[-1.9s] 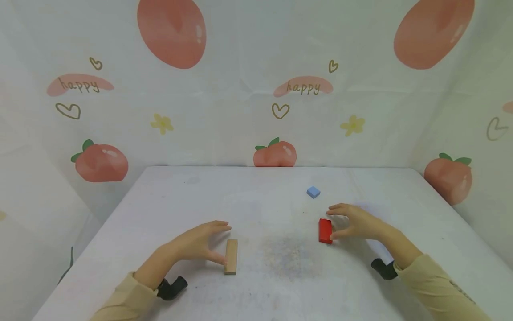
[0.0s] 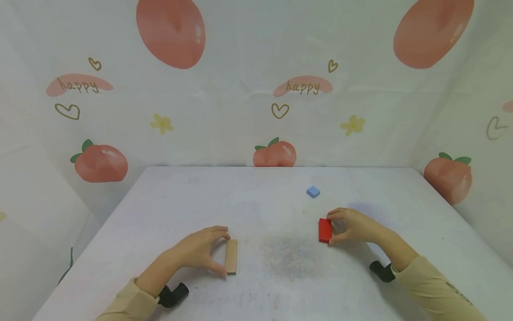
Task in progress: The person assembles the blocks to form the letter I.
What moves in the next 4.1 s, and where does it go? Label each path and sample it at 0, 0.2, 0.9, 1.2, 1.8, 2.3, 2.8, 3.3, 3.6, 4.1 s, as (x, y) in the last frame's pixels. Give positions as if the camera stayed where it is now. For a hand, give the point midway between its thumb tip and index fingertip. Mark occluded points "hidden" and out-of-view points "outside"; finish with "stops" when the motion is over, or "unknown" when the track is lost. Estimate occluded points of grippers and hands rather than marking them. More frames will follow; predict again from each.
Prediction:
plain wooden rectangular block: (232, 256) (232, 256) (232, 254) (233, 251) (239, 245) (245, 239) (253, 234) (260, 228) (264, 226) (275, 222)
left hand: (225, 259) (225, 259) (226, 255) (227, 251) (231, 244) (238, 239) (247, 234) (254, 229) (259, 226) (270, 224)

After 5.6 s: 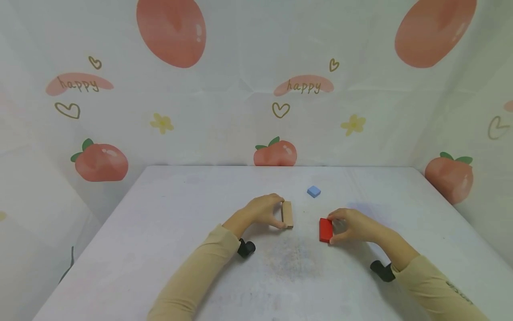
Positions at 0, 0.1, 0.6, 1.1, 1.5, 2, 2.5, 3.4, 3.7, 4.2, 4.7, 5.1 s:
red rectangular block: (325, 230) (326, 230) (326, 230) (326, 230) (326, 230) (326, 230) (325, 230) (322, 228) (319, 228) (316, 229) (313, 231) (310, 233)
right hand: (327, 235) (327, 235) (327, 235) (327, 234) (329, 235) (330, 235) (329, 236) (326, 233) (323, 232) (320, 233) (316, 234) (313, 236)

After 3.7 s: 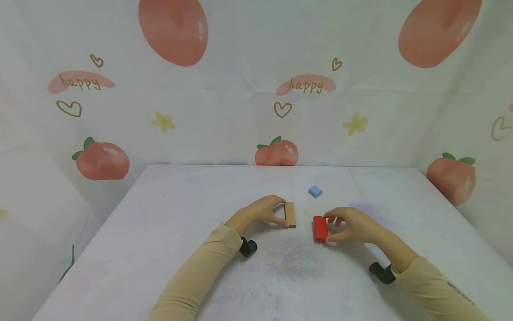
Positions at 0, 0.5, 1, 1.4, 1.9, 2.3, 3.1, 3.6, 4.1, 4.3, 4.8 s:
red rectangular block: (321, 228) (317, 230) (314, 231) (311, 233) (308, 236) (305, 237) (302, 239) (300, 239) (298, 239) stops
right hand: (324, 232) (321, 233) (318, 234) (314, 236) (311, 238) (309, 239) (305, 241) (303, 242) stops

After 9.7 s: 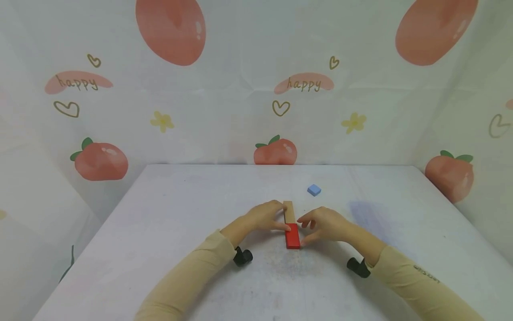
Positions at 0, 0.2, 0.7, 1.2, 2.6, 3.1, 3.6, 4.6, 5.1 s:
right hand: (298, 236) (299, 236) (303, 228) (310, 210) (316, 192) (315, 193) (316, 193) (314, 192) (310, 193)

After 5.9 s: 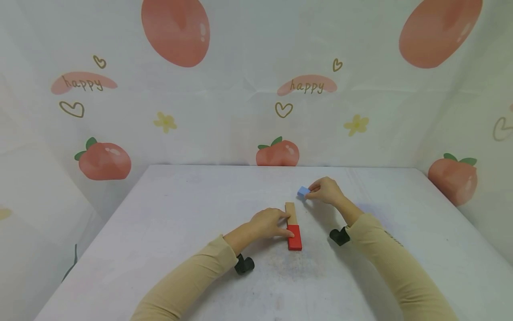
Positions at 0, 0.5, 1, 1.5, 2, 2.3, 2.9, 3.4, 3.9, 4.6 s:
small blue square block: (303, 193) (299, 194) (296, 194) (294, 194) (292, 195) stops
right hand: (306, 195) (302, 195) (300, 196) (297, 196) (295, 197) (294, 197) stops

